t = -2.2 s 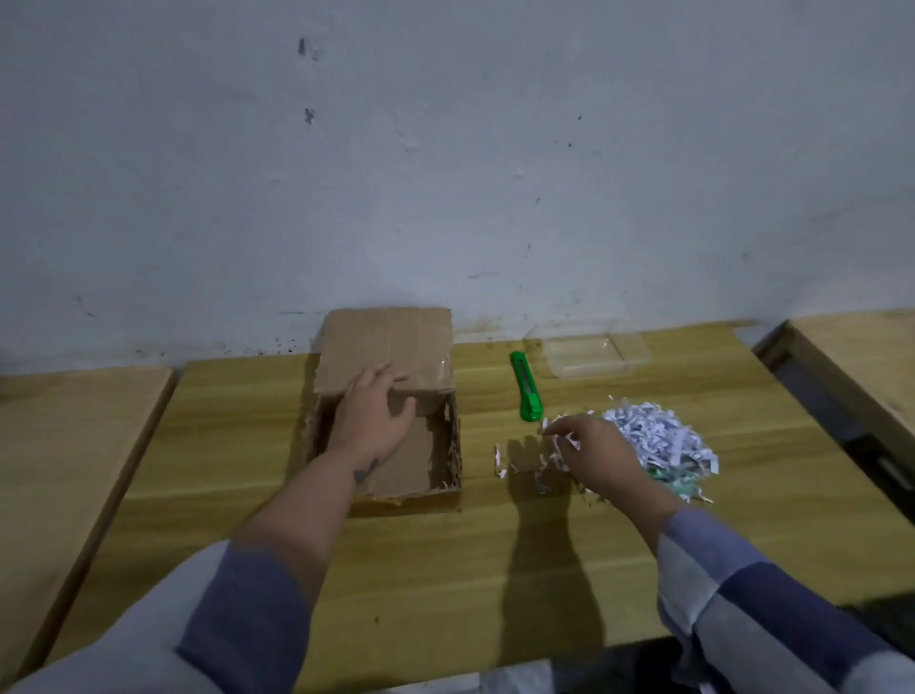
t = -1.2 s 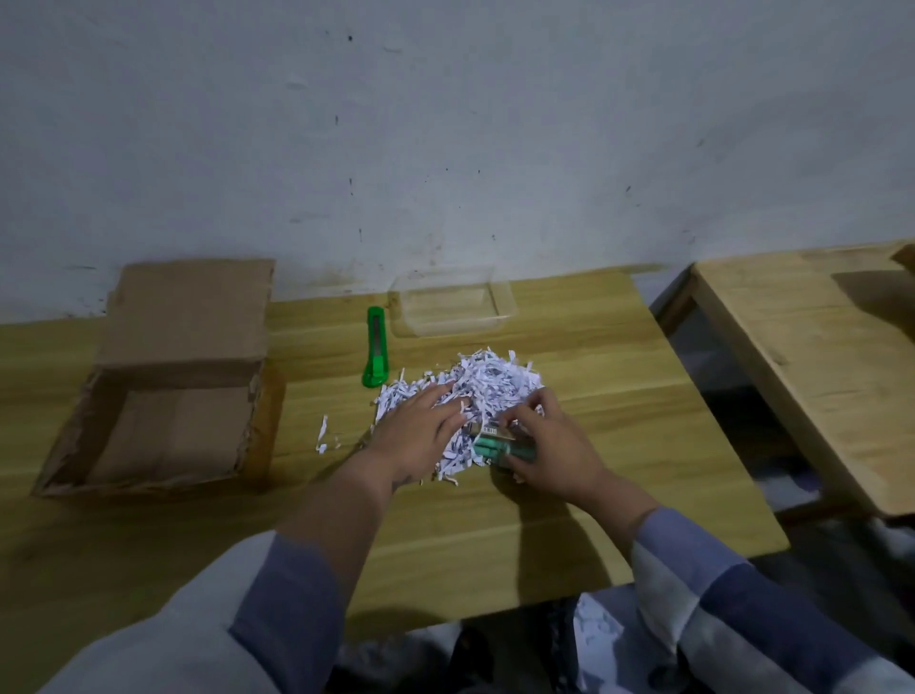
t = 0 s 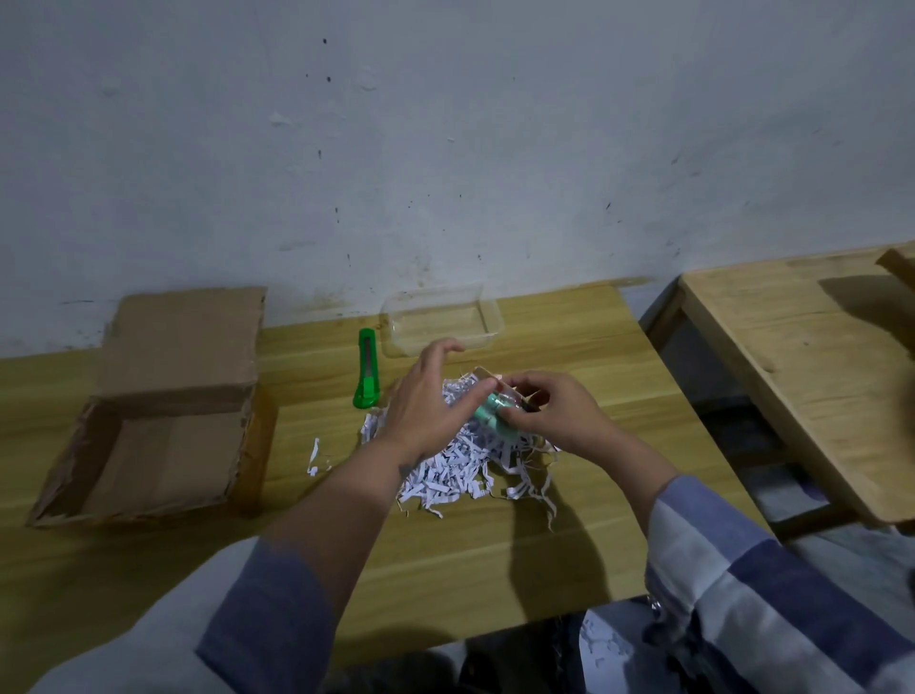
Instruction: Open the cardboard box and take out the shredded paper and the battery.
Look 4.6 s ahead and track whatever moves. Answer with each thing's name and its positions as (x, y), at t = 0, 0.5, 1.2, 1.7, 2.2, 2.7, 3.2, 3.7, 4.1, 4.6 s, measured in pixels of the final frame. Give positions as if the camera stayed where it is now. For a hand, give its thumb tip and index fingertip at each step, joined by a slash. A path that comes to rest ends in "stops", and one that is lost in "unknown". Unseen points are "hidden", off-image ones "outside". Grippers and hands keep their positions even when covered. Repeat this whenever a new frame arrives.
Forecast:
pile of white shredded paper: (457, 455) (457, 455) (457, 455) (447, 450) (442, 438) (436, 453) (438, 463) (447, 462) stops
mint green battery pack with a red and black battery: (499, 411) (553, 379) (561, 368) stops
mint green battery pack: hidden hidden hidden (435, 467) (432, 462) (429, 456) (435, 412) (415, 420) (420, 427) (450, 403)
left hand: (493, 379)/(469, 349) (487, 426)/(488, 400) (485, 434)/(486, 396) (423, 474)/(417, 419) (410, 491)/(397, 428) (405, 503)/(397, 447) (423, 460)/(393, 398) (411, 434)/(395, 400) (418, 427)/(412, 400) (420, 425)/(425, 419)
right hand: (500, 412)/(497, 386) (558, 377)/(567, 362) (559, 372)/(562, 357) (493, 452)/(485, 423) (414, 459)/(402, 444) (430, 464)/(412, 431) (424, 438)/(429, 399) (460, 414)/(454, 404) (434, 421)/(425, 403) (459, 402)/(460, 400)

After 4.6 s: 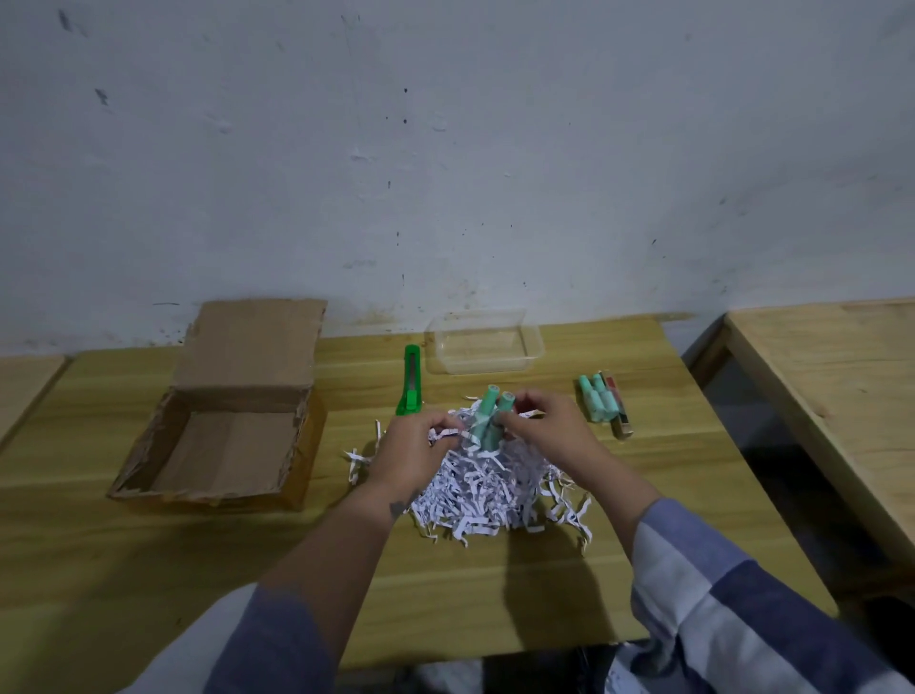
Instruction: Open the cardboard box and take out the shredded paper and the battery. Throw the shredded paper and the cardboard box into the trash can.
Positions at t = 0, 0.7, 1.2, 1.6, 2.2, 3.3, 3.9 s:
pile of white shredded paper: (479, 482) (479, 482) (479, 482) (479, 482) (479, 473) (642, 557) outside
mint green battery pack: (490, 418) (468, 390) (530, 386) (555, 395) (555, 404) stops
left hand: (460, 437)/(465, 432) (473, 412)/(461, 386) (519, 433)/(503, 385) (508, 480)/(500, 431) (456, 491)/(436, 418) (603, 595)/(653, 526) outside
right hand: (499, 417)/(500, 415) (511, 441)/(504, 417) (541, 379)/(538, 362) (563, 379)/(568, 389) (532, 474)/(540, 418) (657, 610)/(664, 551) outside

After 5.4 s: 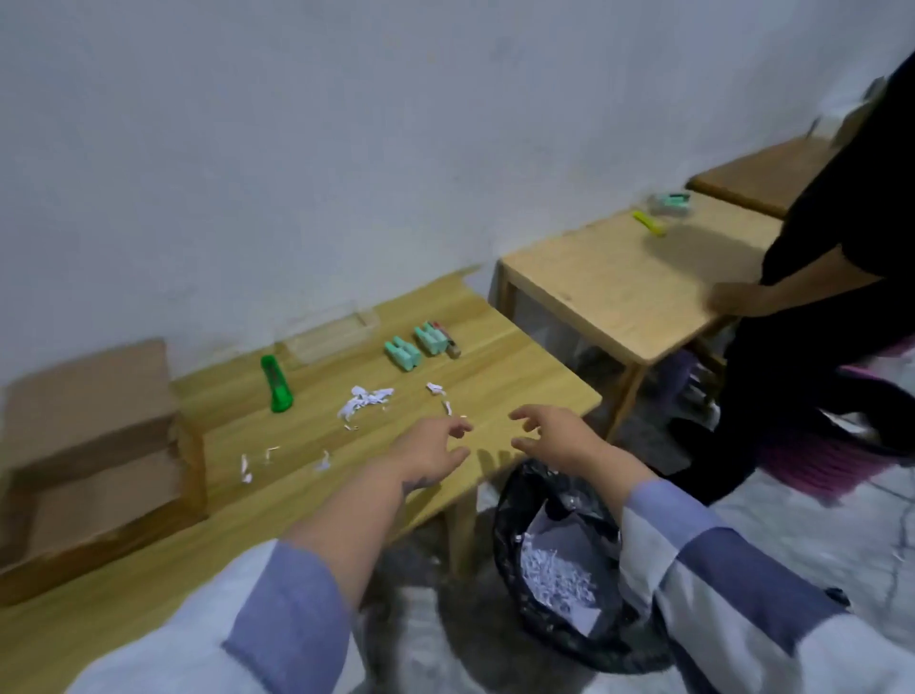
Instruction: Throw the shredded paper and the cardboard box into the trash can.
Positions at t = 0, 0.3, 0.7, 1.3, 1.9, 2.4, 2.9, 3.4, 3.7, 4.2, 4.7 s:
small clump of white paper scraps: (365, 402) (365, 402) (365, 402) (358, 408) (451, 406) (512, 395) (496, 387) (567, 437) (596, 475) hidden hidden
left hand: (469, 448)/(472, 428) (359, 461)/(360, 437) (304, 465)/(285, 441) (347, 431)/(321, 411) (432, 410)/(419, 387) (512, 389)/(502, 365) (464, 401)/(462, 377) (469, 406)/(463, 378) (469, 407)/(462, 380) (465, 403)/(459, 378) (305, 403)/(313, 390)
right hand: (510, 439)/(511, 413) (432, 433)/(431, 412) (421, 427)/(422, 405) (355, 413)/(353, 383) (465, 413)/(451, 398) (520, 404)/(513, 385) (480, 411)/(483, 398) (567, 423)/(574, 429) (592, 473)/(590, 465) (595, 428)/(585, 423) (405, 381)/(394, 381)

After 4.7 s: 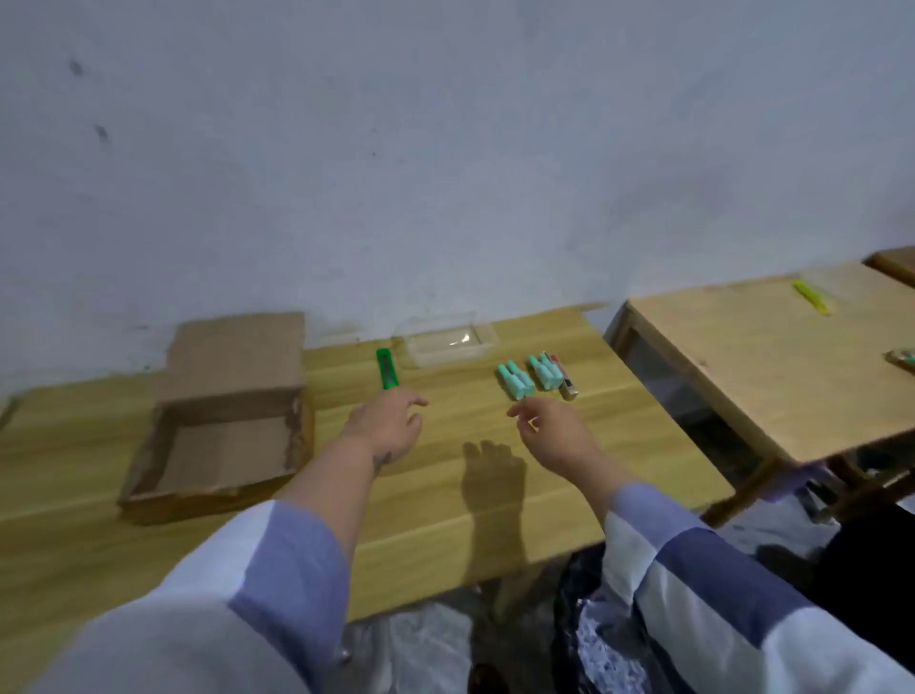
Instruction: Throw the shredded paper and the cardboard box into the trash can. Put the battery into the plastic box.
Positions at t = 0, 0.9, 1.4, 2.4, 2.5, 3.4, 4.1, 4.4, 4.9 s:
open cardboard box: (226, 416) (248, 423) (280, 411) (690, 552) (737, 577) outside (630, 652) (622, 644) (622, 644)
left hand: (419, 414)/(427, 401) (165, 439)/(161, 381) (174, 413)/(180, 351) (596, 516)/(629, 456) (653, 542)/(686, 481) (652, 629)/(654, 598) (661, 631)/(659, 633) (704, 597)/(692, 588) (645, 484)/(632, 471)
right hand: (523, 419)/(509, 414) (287, 398)/(278, 356) (317, 411)/(309, 361) (815, 667)/(832, 584) outside/(908, 620) outside/(776, 689) (712, 660)/(701, 657) (764, 616)/(744, 596) (725, 491)/(700, 473)

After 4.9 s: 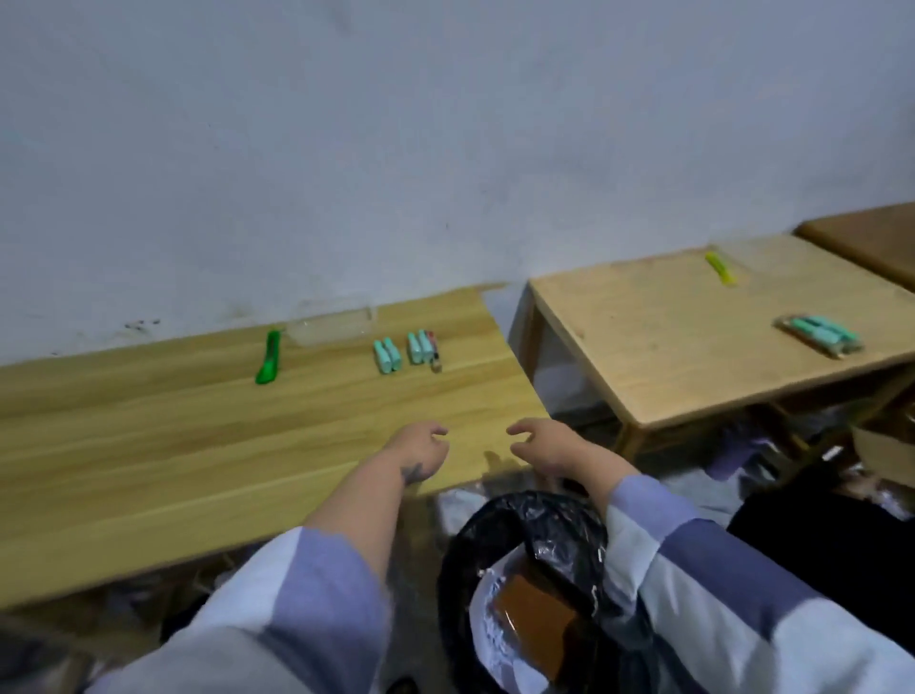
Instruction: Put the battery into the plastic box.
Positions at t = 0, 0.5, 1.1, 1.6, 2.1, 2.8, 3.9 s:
mint green battery pack with a red and black battery: (423, 348) (423, 348) (418, 340) (379, 295) (317, 311) (320, 319) (313, 327)
mint green battery pack: (386, 356) (386, 356) (389, 350) (365, 314) (325, 336) (329, 345) (314, 343)
left hand: (444, 440)/(448, 431) (311, 376)/(313, 366) (313, 320)/(281, 308) (313, 326)/(283, 308) (309, 342)/(285, 319) (314, 346)/(287, 323) (308, 342)/(283, 318)
right hand: (513, 444)/(508, 430) (399, 373)/(409, 360) (376, 354)/(401, 344) (363, 323)/(369, 303) (331, 333)/(315, 320) (332, 343)/(322, 333) (320, 344)/(317, 329)

